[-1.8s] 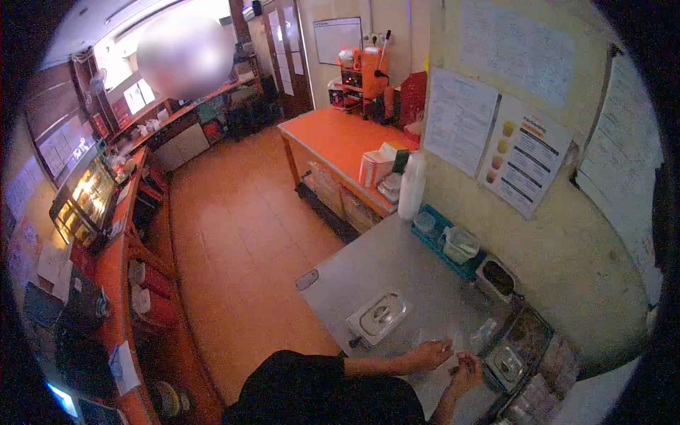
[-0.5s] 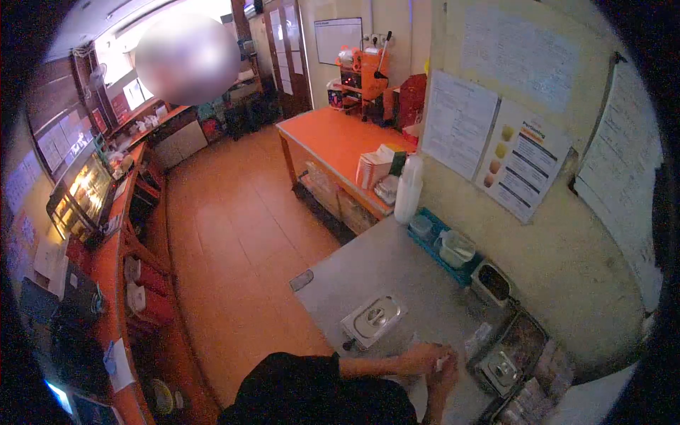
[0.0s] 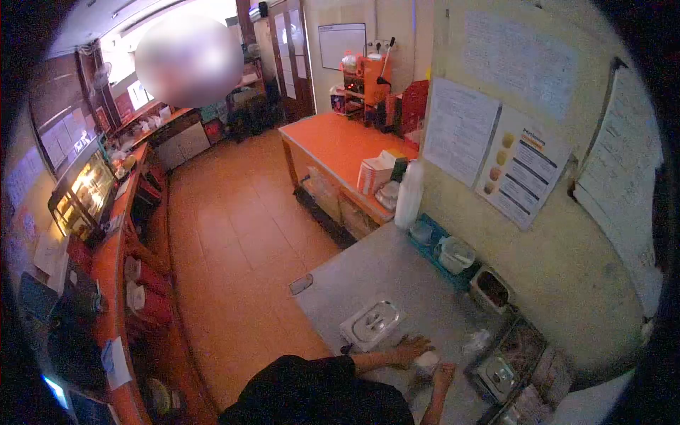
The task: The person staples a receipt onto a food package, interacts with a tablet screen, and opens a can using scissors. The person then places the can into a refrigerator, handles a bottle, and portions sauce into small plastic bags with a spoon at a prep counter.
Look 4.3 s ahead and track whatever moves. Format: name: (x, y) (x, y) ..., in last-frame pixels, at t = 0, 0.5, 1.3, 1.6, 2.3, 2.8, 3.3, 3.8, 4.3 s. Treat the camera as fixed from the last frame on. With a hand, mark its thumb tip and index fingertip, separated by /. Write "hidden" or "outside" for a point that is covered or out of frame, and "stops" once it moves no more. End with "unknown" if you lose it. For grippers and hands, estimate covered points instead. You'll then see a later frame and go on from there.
left hand: (415, 365)/(434, 344) (411, 367)/(425, 351) (416, 373)/(429, 347) (443, 360)/(447, 354) (441, 370)/(440, 364) (432, 372)/(427, 371) (439, 360)/(446, 348) (436, 354)/(440, 350) (436, 356)/(436, 351)
right hand: (442, 361)/(453, 359) (432, 365)/(431, 363) (449, 370)/(452, 368) (436, 369)/(437, 367) (436, 375)/(438, 375) (436, 375)/(440, 377) (444, 364)/(445, 362) (448, 363)/(449, 365) (447, 356)/(454, 352)

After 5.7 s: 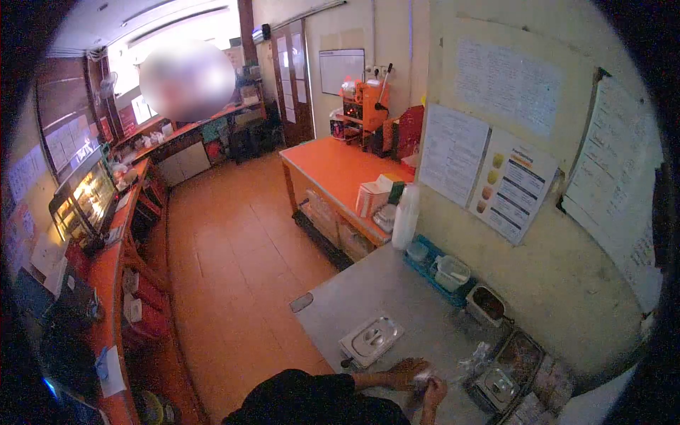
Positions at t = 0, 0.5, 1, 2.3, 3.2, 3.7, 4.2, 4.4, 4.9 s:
small clear plastic bag: (424, 378) (423, 377) (423, 378) (427, 380) (438, 374) (440, 379) (435, 380) (443, 374) (454, 367)
left hand: (416, 388)/(429, 365) (418, 385)/(428, 365) (420, 386)/(429, 366) (413, 391)/(430, 373) (439, 369)/(442, 365) (443, 376)/(440, 368) (428, 377)/(430, 372) (440, 372)/(446, 363) (441, 374)/(448, 368)
right hand: (430, 380)/(431, 378) (423, 385)/(429, 381) (420, 384)/(428, 380) (436, 388)/(437, 385) (442, 378)/(444, 380) (442, 381)/(442, 384) (440, 384)/(447, 383) (439, 374)/(446, 373) (460, 377)/(460, 379)

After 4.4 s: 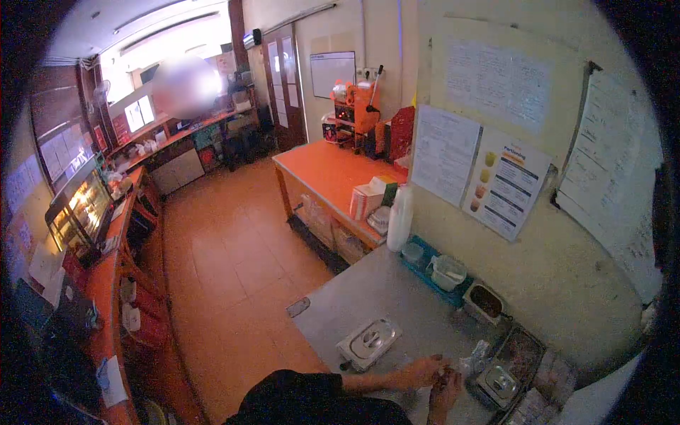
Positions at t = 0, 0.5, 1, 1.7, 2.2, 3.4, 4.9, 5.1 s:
small clear plastic bag: (443, 373) (454, 366) (438, 379) (439, 374) (425, 386) (454, 371) (447, 375) (452, 372)
left hand: (440, 372)/(445, 362) (441, 373)/(448, 367) (428, 380)/(436, 372) (434, 380)/(441, 359) (416, 398)/(436, 369) (447, 378)/(447, 374) (435, 382)/(439, 373) (443, 378)/(451, 366)
right hand: (439, 374)/(445, 372) (460, 376)/(460, 378) (450, 372)/(451, 373) (425, 385)/(436, 382) (430, 389)/(435, 388) (443, 382)/(449, 381) (454, 380)/(458, 383) (448, 381)/(450, 383)

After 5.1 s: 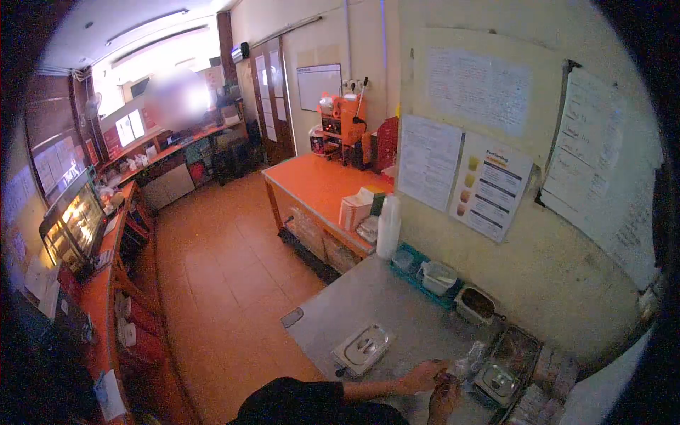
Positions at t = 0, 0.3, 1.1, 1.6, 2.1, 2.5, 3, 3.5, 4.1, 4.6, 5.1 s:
small clear plastic bag: (447, 373) (453, 371) (438, 378) (447, 375) (420, 383) (421, 385) (421, 383) (439, 368) (433, 381) (437, 384) (449, 371)
left hand: (439, 379)/(446, 367) (441, 381)/(447, 372) (437, 378)/(435, 373) (436, 382)/(444, 363) (410, 400)/(427, 370) (415, 398)/(427, 371) (415, 399)/(428, 370) (436, 365)/(436, 362) (439, 371)/(441, 363) (433, 389)/(429, 385) (438, 378)/(445, 367)
right hand: (444, 382)/(447, 384) (461, 383)/(461, 384) (444, 379)/(449, 376) (434, 380)/(445, 380) (428, 391)/(430, 391) (423, 390)/(426, 388) (429, 390)/(431, 388) (435, 375)/(444, 368) (438, 383)/(439, 383) (437, 389)/(438, 390) (442, 381)/(446, 377)

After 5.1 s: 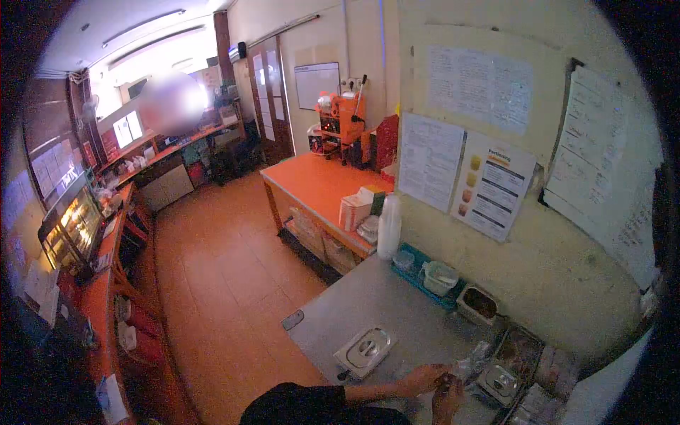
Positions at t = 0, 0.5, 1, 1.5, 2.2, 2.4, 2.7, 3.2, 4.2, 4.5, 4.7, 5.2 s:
small clear plastic bag: (452, 373) (450, 380) (434, 383) (437, 381) (443, 377) (436, 384) (422, 391) (424, 390) (432, 382) (435, 382) (438, 382) (441, 375)
left hand: (441, 380)/(448, 368) (438, 383)/(443, 377) (436, 376)/(436, 381) (435, 379)/(433, 378) (439, 380)/(443, 359) (428, 392)/(437, 369) (417, 398)/(431, 374) (417, 402)/(430, 375) (438, 375)/(438, 370) (439, 374)/(441, 365) (437, 382)/(436, 378) (430, 386)/(436, 374)
right hand: (444, 382)/(449, 379) (465, 383)/(462, 383) (447, 377)/(445, 381) (445, 380)/(448, 378) (441, 377)/(452, 375) (447, 384)/(454, 383) (428, 389)/(429, 388) (422, 391)/(427, 390) (439, 381)/(443, 377) (438, 386)/(442, 385) (438, 386)/(440, 388) (445, 384)/(448, 380)

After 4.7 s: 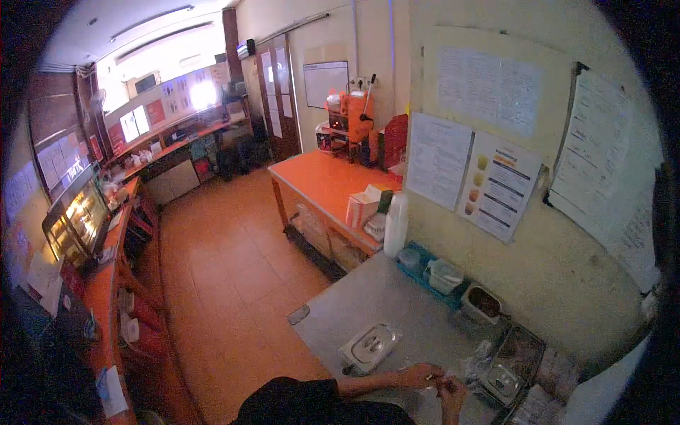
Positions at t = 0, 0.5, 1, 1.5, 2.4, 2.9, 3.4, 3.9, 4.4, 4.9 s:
small clear plastic bag: (442, 379) (445, 371) (456, 362) (438, 377) (435, 368) (429, 372) stops
steel pan of dark sauce: (482, 303) (482, 303) (482, 303) (482, 303) (482, 303) (482, 303) (465, 323) (455, 336) stops
dark-handled metal spoon: hidden hidden (504, 314) (504, 314) (504, 314) (504, 314) (483, 338) (472, 339) stops
left hand: (441, 379)/(439, 375) (434, 382)/(440, 371) (439, 369)/(446, 360) (438, 373)/(438, 371) (434, 376)/(443, 361) (429, 357)/(433, 356) (419, 361)/(426, 368) (416, 371)/(420, 373) (420, 378)/(426, 375) (423, 376)/(426, 373)
right hand: (442, 383)/(444, 385) (448, 381)/(452, 377) (465, 366)/(465, 365) (454, 368)/(451, 369) (436, 373)/(442, 377) (493, 322)/(494, 323) (471, 345)/(475, 346) (470, 352)/(475, 348) (456, 351)/(462, 339) (457, 354)/(459, 344)

